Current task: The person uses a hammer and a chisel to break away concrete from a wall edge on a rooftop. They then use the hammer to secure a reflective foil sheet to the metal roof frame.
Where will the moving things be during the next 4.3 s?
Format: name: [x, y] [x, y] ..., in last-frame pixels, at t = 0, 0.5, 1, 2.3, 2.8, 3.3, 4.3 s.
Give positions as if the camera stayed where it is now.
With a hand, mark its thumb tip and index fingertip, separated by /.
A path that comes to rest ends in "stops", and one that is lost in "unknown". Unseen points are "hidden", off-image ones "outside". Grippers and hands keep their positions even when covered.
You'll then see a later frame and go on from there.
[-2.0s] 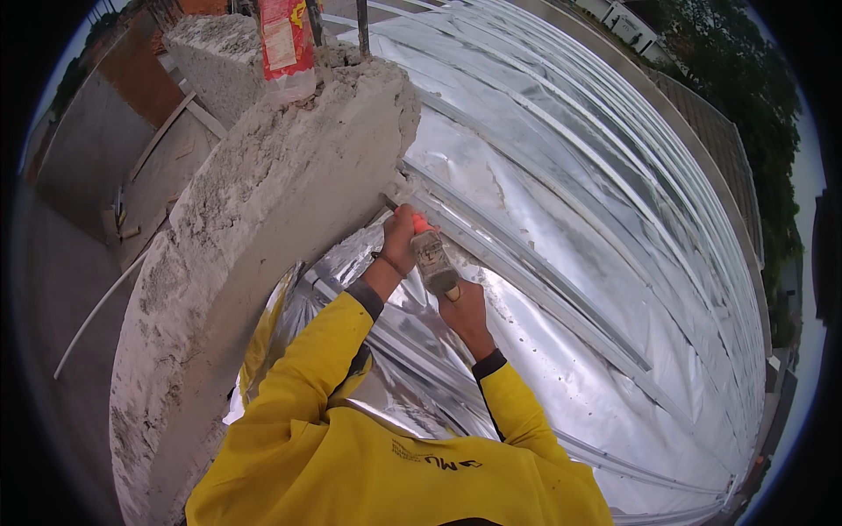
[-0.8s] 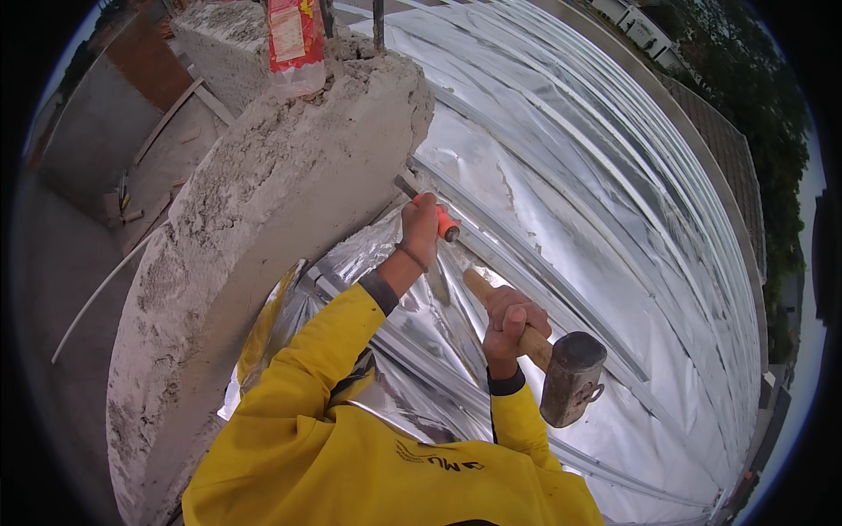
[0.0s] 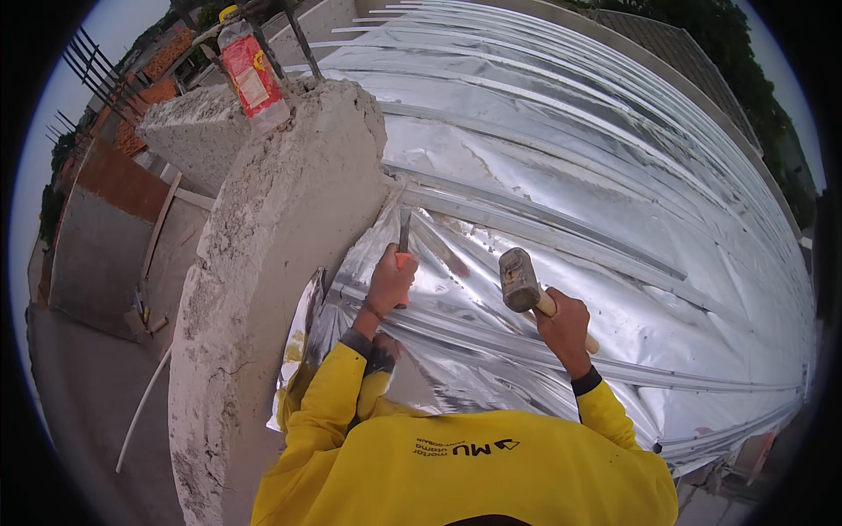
sledge hammer with wooden handle: [533, 292] [534, 346] [522, 347] [529, 345] [533, 347] [536, 354] [539, 348]
chisel with orange grip: [403, 255] [400, 272] [388, 270] [404, 265] [404, 280] [426, 397] [322, 371]
left hand: [415, 257]/[407, 258] [411, 268]/[407, 270] [398, 267]/[398, 266] [414, 263]/[407, 260] [418, 278]/[414, 280] [424, 410]/[426, 396] [351, 373]/[332, 366]
right hand: [533, 308]/[540, 301] [541, 363]/[547, 355] [531, 364]/[539, 351] [534, 357]/[540, 352] [538, 358]/[544, 352] [541, 361]/[549, 357] [544, 356]/[552, 353]

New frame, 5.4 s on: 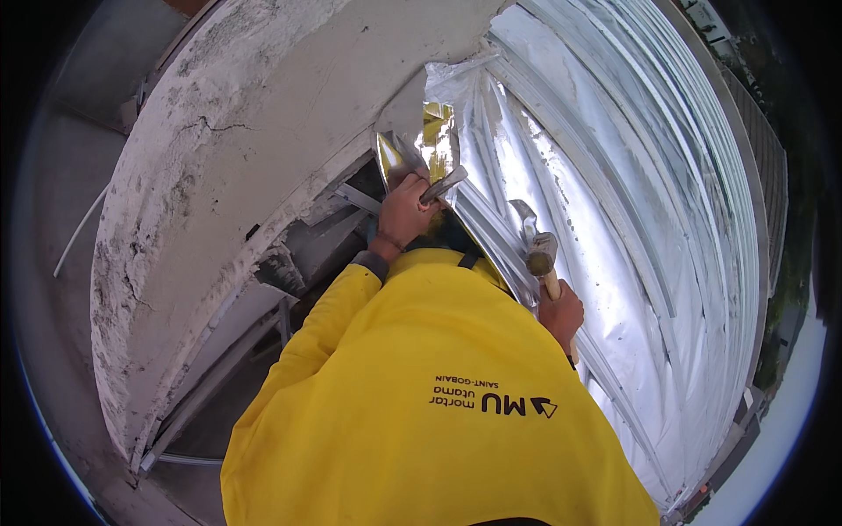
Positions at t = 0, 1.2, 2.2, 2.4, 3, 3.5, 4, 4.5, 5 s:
sledge hammer with wooden handle: [547, 274] [544, 264] [581, 142] [586, 146] [596, 156] stops
chisel with orange grip: [434, 192] [408, 151] [399, 153] [403, 149] [396, 144] [385, 132] [378, 127] [388, 126] [383, 143]
reflective foil sheet: [592, 224] [624, 177] [663, 193] [661, 181] [634, 177] [632, 165] [624, 194] [618, 200] [613, 199]
left hand: [443, 205]/[429, 189] [417, 165]/[404, 148] [396, 162]/[390, 157] [403, 159]/[396, 146] [391, 159]/[393, 138] [386, 142]/[379, 130] [377, 139]/[368, 125] [383, 146]/[379, 124] [396, 153]/[382, 133]
right hand: [543, 282]/[552, 293] [540, 274]/[549, 283] [582, 162]/[594, 157] [589, 165]/[599, 157] [497, 126]/[496, 102] [414, 102]/[413, 94] [406, 109]/[408, 104] [416, 122]/[410, 121] [414, 133]/[410, 121]

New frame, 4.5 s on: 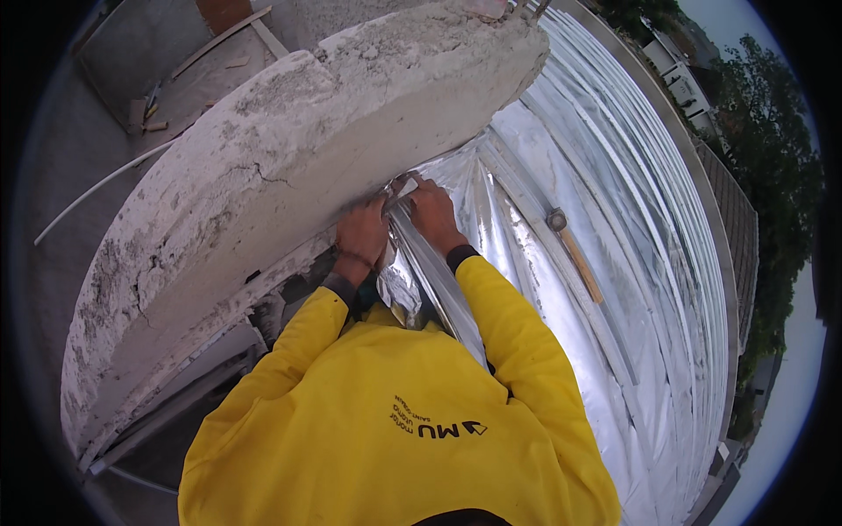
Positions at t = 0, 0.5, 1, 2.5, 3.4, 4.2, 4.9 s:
sledge hammer with wooden handle: [570, 243] [570, 243] [570, 243] [570, 243] [570, 243] [564, 241] [597, 255]
chisel with orange grip: [389, 201] [384, 217] [381, 234] [363, 243] [368, 251] [377, 233] [476, 181]
reflective foil sheet: [585, 283] [581, 285] [571, 291] [574, 346] [620, 325] [642, 206] [642, 206]
left hand: [383, 219]/[382, 198] [395, 228]/[384, 208] [394, 248]/[377, 239] [387, 242]/[376, 229] [384, 244]/[382, 244] [393, 229]/[387, 223] [482, 163]/[480, 170]
right hand: [415, 201]/[409, 200] [414, 213]/[411, 201] [394, 285]/[401, 255] [457, 381]/[463, 367] [496, 371]/[501, 367] [565, 256]/[577, 254] [569, 265]/[565, 270]

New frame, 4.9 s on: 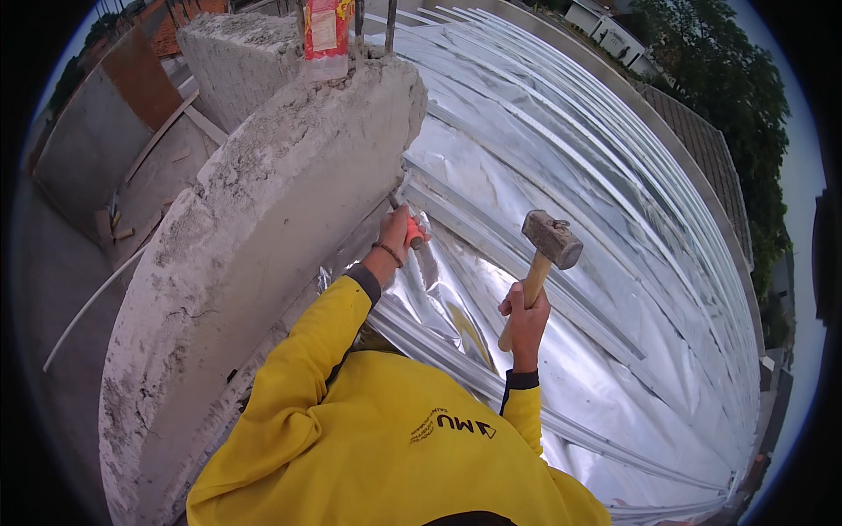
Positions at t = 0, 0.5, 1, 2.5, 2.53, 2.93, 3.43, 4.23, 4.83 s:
sledge hammer with wooden handle: [542, 263] [515, 300] [518, 325] [608, 386] [595, 381] [570, 306] [515, 282] [599, 370] [595, 346]
chisel with orange grip: [407, 225] [407, 234] [390, 233] [388, 233] [388, 232] [385, 226] [386, 224] [386, 221] [388, 218]
left hand: [407, 206]/[408, 212] [407, 221]/[405, 223] [396, 219]/[387, 223] [396, 221]/[394, 225] [397, 220]/[396, 224] [391, 216]/[391, 220] [393, 213]/[392, 218] [392, 205]/[391, 209] [395, 202]/[393, 206]
right hand: [516, 283]/[516, 287] [483, 313]/[478, 321] [474, 308]/[477, 318] [546, 304]/[536, 317] [525, 302]/[518, 314] [520, 284]/[517, 300] [474, 285]/[479, 296] [557, 294]/[542, 309] [533, 276]/[526, 300]

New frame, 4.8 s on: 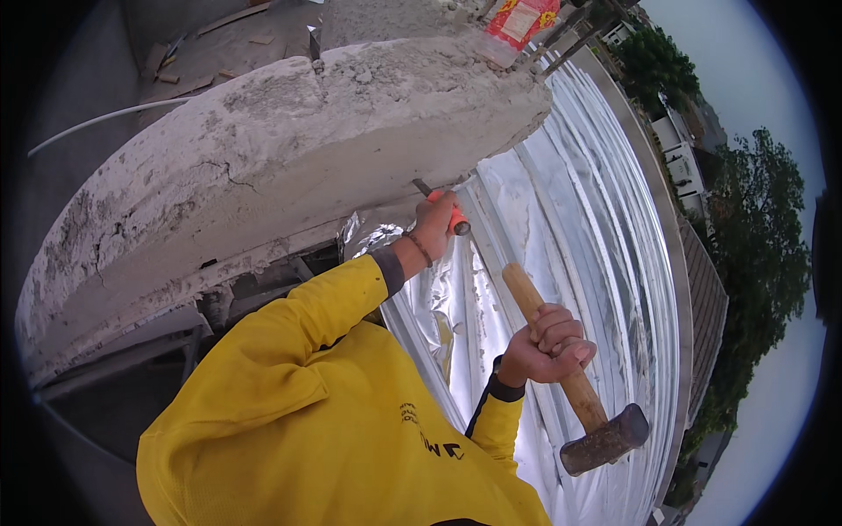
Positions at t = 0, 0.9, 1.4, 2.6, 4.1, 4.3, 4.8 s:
sledge hammer with wooden handle: [587, 405] [559, 323] [516, 285] [534, 294] [608, 414] [496, 278] [476, 269]
right hand: [560, 325]/[539, 343] [523, 304]/[520, 321] [483, 285]/[486, 298] [499, 290]/[500, 302] [589, 338]/[568, 349] [464, 285]/[465, 295] [470, 286]/[471, 300]

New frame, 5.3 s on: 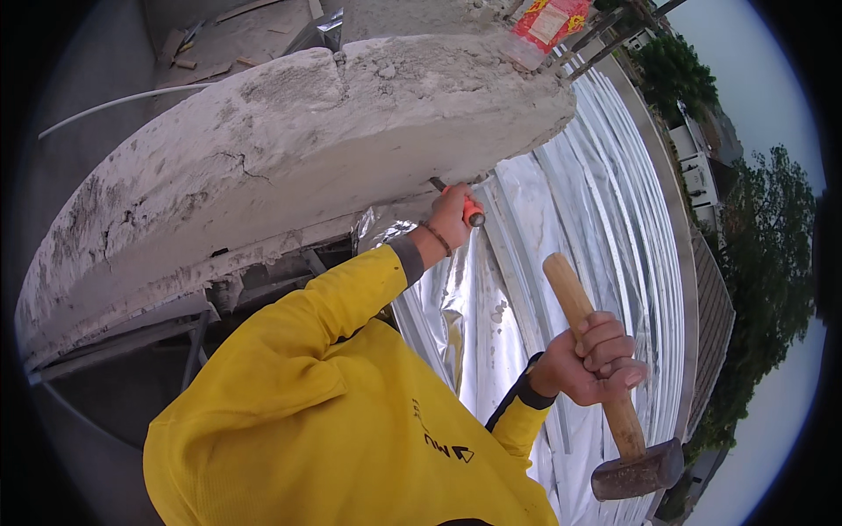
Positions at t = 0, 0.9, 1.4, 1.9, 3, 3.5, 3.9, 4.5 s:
sledge hammer with wooden handle: [622, 423] [563, 294] [488, 273] [532, 371] [488, 352] [500, 344] [612, 470] [626, 466]
chisel with orange grip: [458, 201] [457, 198] [459, 203] [441, 208] [446, 239] [475, 215] [475, 214] [473, 205]
left hand: [478, 215]/[474, 201] [473, 202]/[467, 194] [476, 212]/[469, 200] [454, 204]/[451, 204] [457, 226]/[454, 232] [483, 197]/[481, 208] [486, 204]/[483, 209] [482, 191]/[479, 198]
right hand: [617, 356]/[595, 363] [522, 293]/[524, 306] [470, 292]/[475, 306] [485, 343]/[486, 356] [452, 351]/[449, 350] [469, 339]/[463, 342] [620, 427]/[595, 411] [638, 425]/[612, 412]

